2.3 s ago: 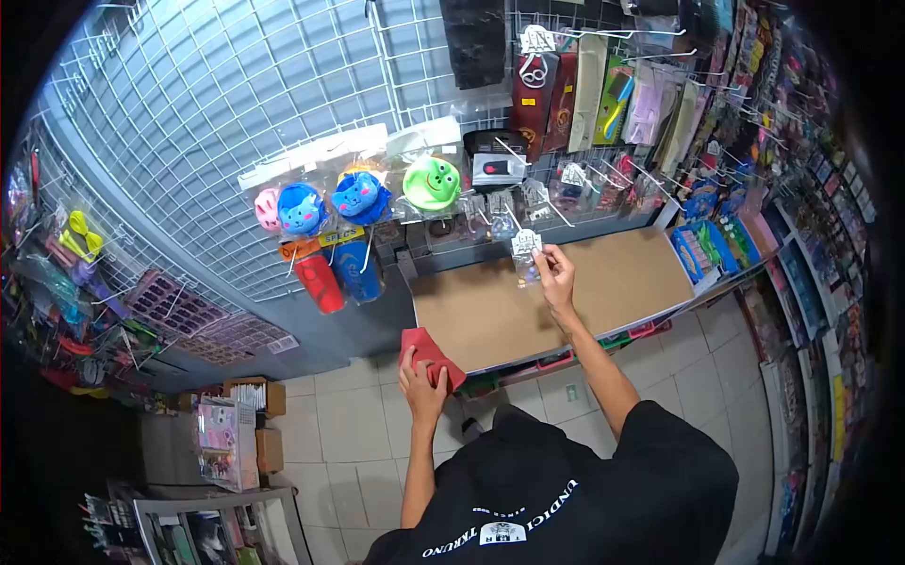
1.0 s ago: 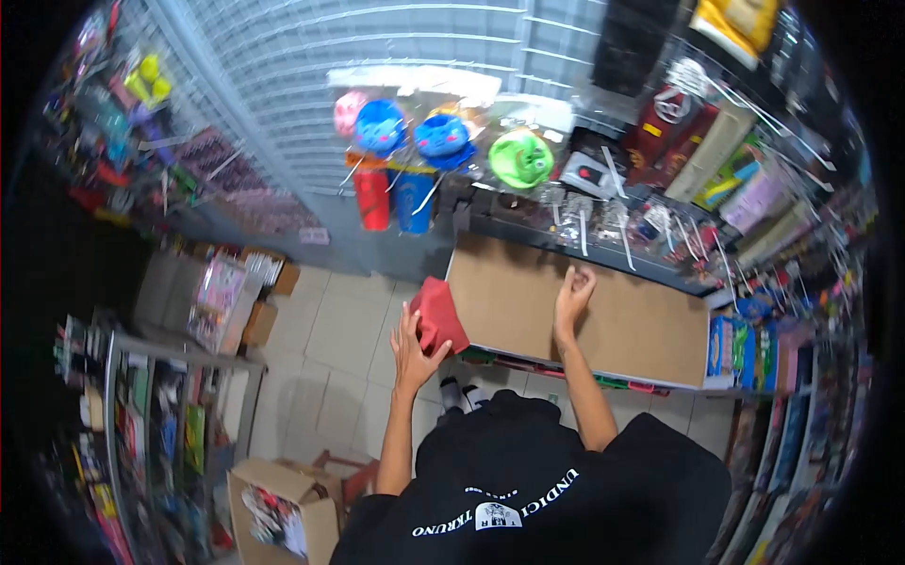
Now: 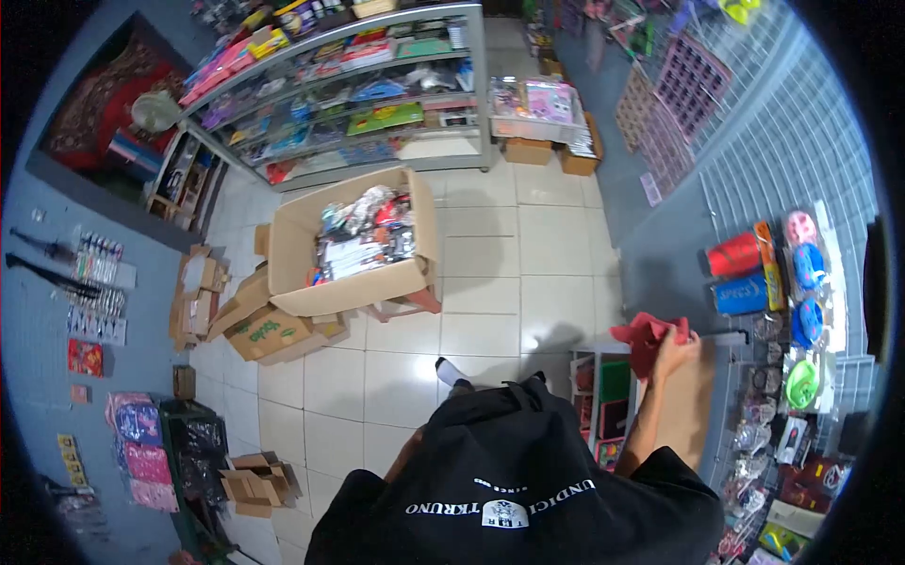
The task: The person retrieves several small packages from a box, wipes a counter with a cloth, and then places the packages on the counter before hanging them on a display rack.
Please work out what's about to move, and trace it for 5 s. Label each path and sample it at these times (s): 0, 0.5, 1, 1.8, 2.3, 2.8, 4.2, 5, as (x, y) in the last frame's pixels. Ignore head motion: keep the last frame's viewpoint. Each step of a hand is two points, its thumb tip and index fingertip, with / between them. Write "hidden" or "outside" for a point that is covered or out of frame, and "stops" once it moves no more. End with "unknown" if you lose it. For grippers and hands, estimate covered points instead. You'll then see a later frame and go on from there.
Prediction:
left hand: (432, 421)/(431, 421) (375, 391)/(376, 393) (349, 373)/(345, 371) (318, 262)/(316, 262) (320, 264)/(319, 265) (322, 267)/(320, 268) stops
right hand: (675, 327)/(691, 330) (675, 330)/(686, 331) (539, 319)/(540, 318) (415, 233)/(415, 237) (400, 193)/(403, 200) (398, 190)/(399, 192) (400, 180)/(403, 189) (395, 208)/(404, 200)

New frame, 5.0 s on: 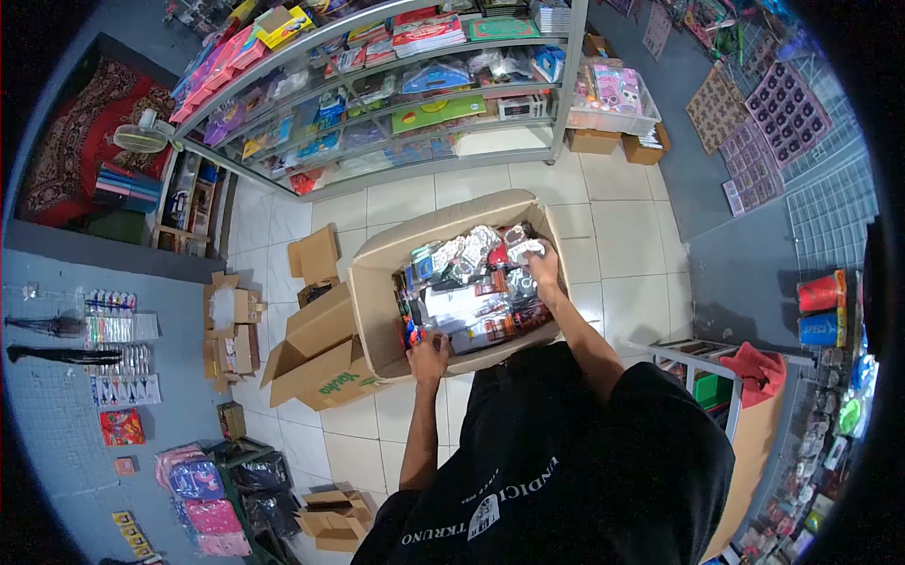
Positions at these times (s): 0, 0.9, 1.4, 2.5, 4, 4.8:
pink bracelet packet: (523, 251) (466, 291) (475, 296) (501, 322) (682, 432) (762, 415)
beaded bracelet packet: (529, 250) (468, 289) (484, 293) (537, 367) (705, 479) (761, 434)
left hand: (447, 338)/(439, 334) (468, 308)/(471, 305) (472, 301)/(471, 294) (491, 328)/(494, 325) (701, 456)/(701, 446) (749, 360)/(745, 351)
right hand: (525, 254)/(532, 241) (486, 295)/(482, 271) (493, 294)/(494, 284) (544, 343)/(550, 344) (691, 465)/(694, 460) (752, 433)/(750, 432)

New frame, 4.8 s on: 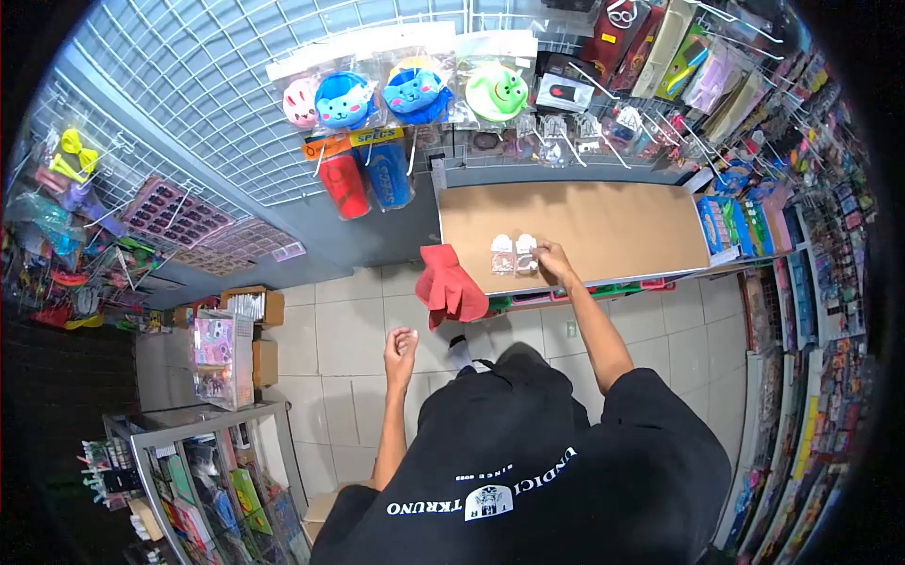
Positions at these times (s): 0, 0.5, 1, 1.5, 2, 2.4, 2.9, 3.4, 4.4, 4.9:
red cloth: (448, 285) (451, 287) (536, 283) (528, 262) (559, 271) (517, 261) (513, 292) (444, 281) (441, 291) (450, 282)
left hand: (415, 334)/(409, 331) (435, 273)/(436, 280) (518, 275)/(523, 279) (513, 281)/(513, 268) (507, 265)/(518, 253) (481, 257)/(497, 242) (486, 250)/(503, 231) (427, 233)/(428, 221) (433, 282)/(419, 262) (435, 293)/(430, 287)
right hand: (530, 250)/(530, 248) (459, 272)/(460, 275) (554, 267)/(564, 256) (525, 255)/(536, 247) (562, 256)/(573, 249) (495, 260)/(504, 241) (506, 287)/(506, 268) (447, 312)/(448, 266) (494, 271)/(499, 270) (493, 265)/(516, 249)

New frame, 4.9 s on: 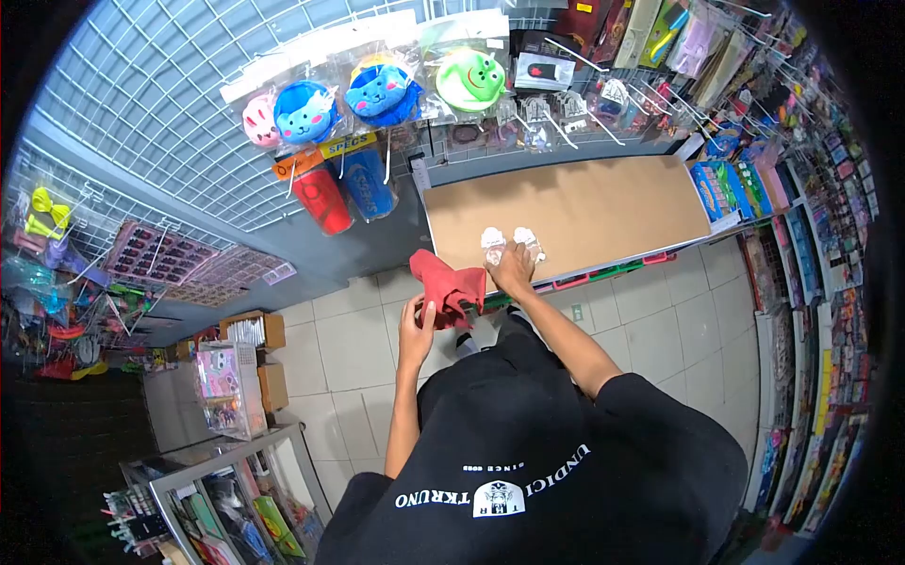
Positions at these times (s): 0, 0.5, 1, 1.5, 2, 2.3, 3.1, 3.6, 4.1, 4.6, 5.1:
pink bracelet packet: (493, 247) (494, 238) (572, 186) (573, 175) (569, 162) (542, 126) stops
beaded bracelet packet: (529, 244) (529, 244) (529, 244) (529, 244) (529, 244) (529, 244) (524, 243) (472, 210) (379, 212) (384, 182) (412, 146)
left hand: (432, 303)/(427, 296) (420, 296)/(404, 288) (470, 265)/(462, 264) (467, 264)/(461, 266) (467, 263)/(461, 266) (467, 263)/(460, 267) (466, 262)/(459, 266) (464, 263)/(458, 266) (461, 268)/(456, 264) (461, 266)/(456, 264) (458, 262)/(450, 263)
right hand: (489, 262)/(512, 243) (499, 238)/(498, 235) (586, 185)/(583, 179) (586, 173)/(585, 170) (584, 163)/(582, 163) (551, 125)/(553, 128) (524, 252)/(542, 237) (483, 212)/(482, 206) (398, 207)/(401, 203) (402, 170)/(404, 180) (405, 142)/(412, 140)

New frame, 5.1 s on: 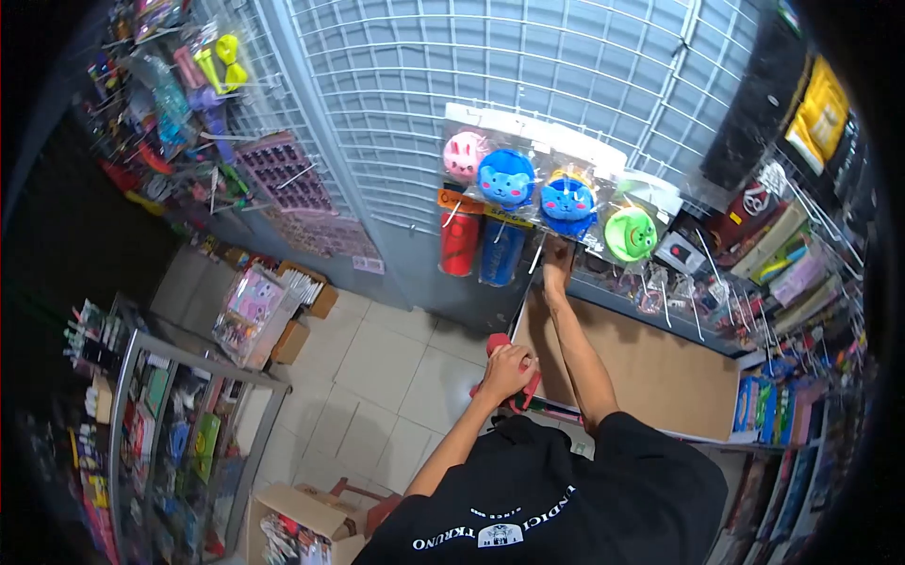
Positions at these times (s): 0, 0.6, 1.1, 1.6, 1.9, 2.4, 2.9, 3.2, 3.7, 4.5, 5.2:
red cloth: (511, 370) (492, 384) (498, 377) stops
large bunch of bracelet packets: hidden hidden hidden hidden hidden (280, 527) (277, 530) (278, 533) outside outside outside
small bunch of bracelet packets: hidden hidden hidden hidden hidden hidden hidden (250, 544) (250, 544) (279, 521) (276, 519)
left hand: (535, 359)/(529, 356) (452, 467)/(443, 468) (513, 557)/(515, 552) outside outside outside outside outside outside outside outside
right hand: (549, 241)/(553, 241) (503, 364)/(496, 354) (558, 353)/(560, 349) (371, 513)/(384, 519) (313, 564)/(318, 562) (292, 538)/(293, 533) (280, 545)/(283, 534) (280, 542)/(284, 537) outside (285, 528)/(288, 519) (280, 530)/(285, 523)

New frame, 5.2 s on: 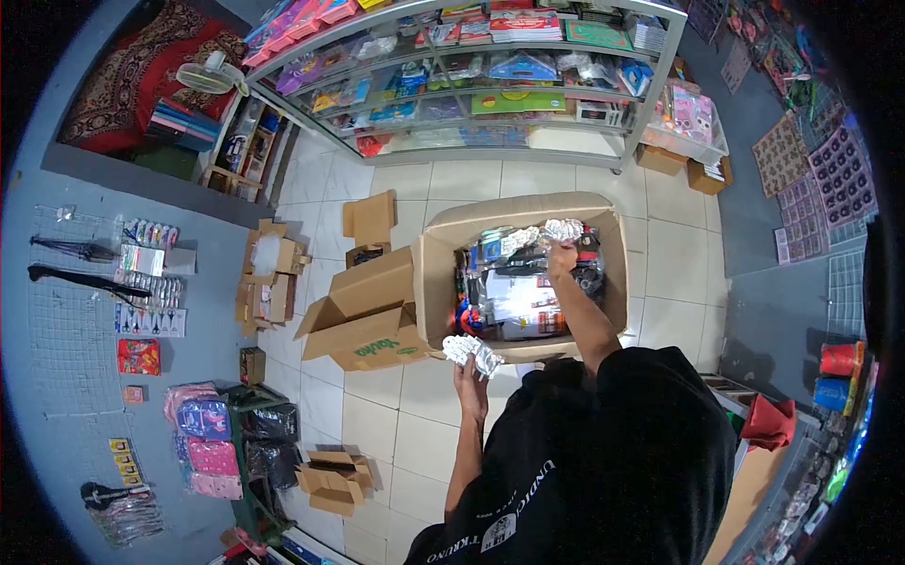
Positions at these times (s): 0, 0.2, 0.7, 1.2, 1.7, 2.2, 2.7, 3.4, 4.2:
large bunch of bracelet packets: (471, 355) (463, 364) (457, 374) (460, 375) (500, 353) (626, 386) (721, 457) (759, 463) (785, 484)
small bunch of bracelet packets: (561, 233) (562, 233) (561, 234) (562, 240) (583, 320) (639, 409) (717, 473) (729, 511) (744, 495)
left hand: (470, 358)/(467, 349) (463, 369)/(462, 362) (457, 378)/(455, 371) (461, 379)/(459, 372) (499, 356)/(500, 341) (628, 393)/(631, 378) (718, 463)/(721, 453) (759, 464)/(760, 455) (788, 467)/(790, 463)
right hand: (548, 241)/(559, 244) (550, 239)/(558, 243) (546, 241)/(544, 247) (564, 248)/(562, 251) (599, 324)/(587, 317) (647, 413)/(646, 408) (715, 474)/(716, 470) (724, 507)/(722, 506) (737, 501)/(734, 503)

